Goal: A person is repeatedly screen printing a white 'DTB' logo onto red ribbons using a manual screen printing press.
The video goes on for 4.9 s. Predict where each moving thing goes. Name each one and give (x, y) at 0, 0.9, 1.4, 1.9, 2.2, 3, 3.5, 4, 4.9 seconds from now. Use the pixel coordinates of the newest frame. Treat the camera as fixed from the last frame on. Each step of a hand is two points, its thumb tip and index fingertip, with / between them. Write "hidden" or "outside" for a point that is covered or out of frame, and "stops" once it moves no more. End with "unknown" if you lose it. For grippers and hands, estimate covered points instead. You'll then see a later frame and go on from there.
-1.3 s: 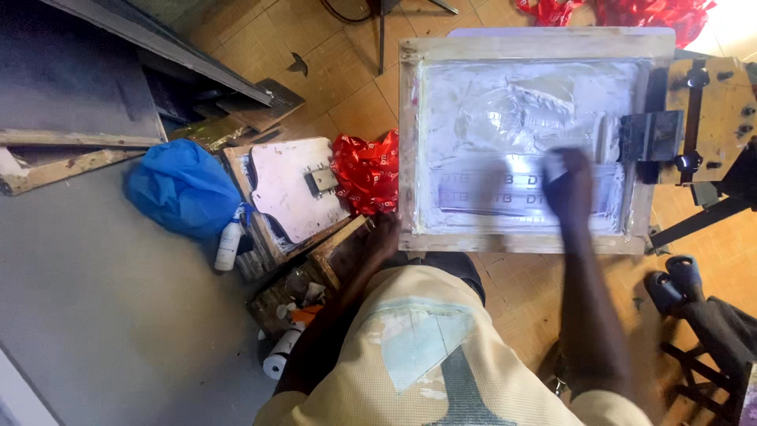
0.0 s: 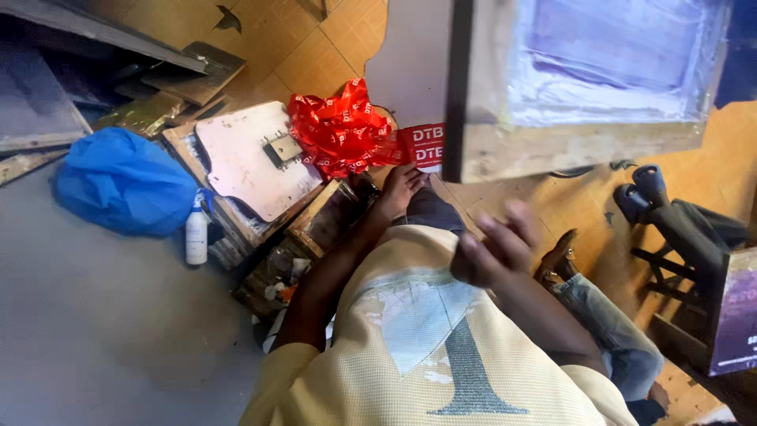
wooden screen printing frame: (591, 73) (719, 1) stops
red ribbon with DTB logos: (426, 155) (518, 136) (525, 128) (545, 140) (478, 129) (438, 134) stops
left hand: (416, 160)/(415, 164) (416, 166)/(413, 166) (414, 157)/(415, 160) (366, 138)/(361, 135) (277, 152)/(280, 151) (231, 163)/(232, 162) (240, 164)/(233, 160) (239, 159)/(229, 160) (247, 166)/(247, 167)
right hand: (456, 233)/(460, 234) (640, 121)/(634, 119) (578, 133)/(589, 142) (749, 134)/(742, 112) (656, 119)/(657, 121) (608, 115)/(616, 128) (611, 117)/(619, 131) (615, 117)/(618, 132) (613, 118)/(626, 127)

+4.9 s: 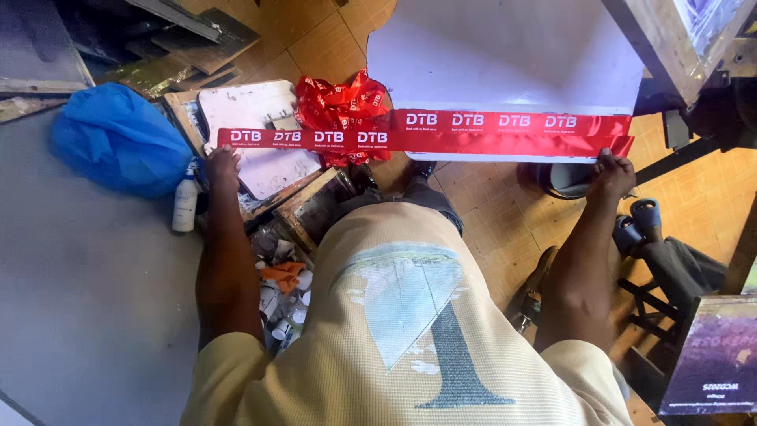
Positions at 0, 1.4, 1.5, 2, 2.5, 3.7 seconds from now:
wooden screen printing frame: (686, 35) (686, 35) (686, 35) (686, 35) (686, 35) (617, 18)
red ribbon with DTB logos: (420, 142) (418, 141) (418, 142) (428, 140) (450, 139) (475, 141)
left hand: (228, 143)/(228, 143) (221, 145)/(226, 148) (224, 144)/(225, 147) (239, 137)/(239, 149) (429, 178)/(434, 149) (399, 129)/(399, 135)
right hand: (602, 148)/(614, 160) (603, 156)/(615, 160) (604, 159)/(616, 161) (612, 159)/(621, 167) (439, 169)/(439, 150) (637, 118)/(611, 120)

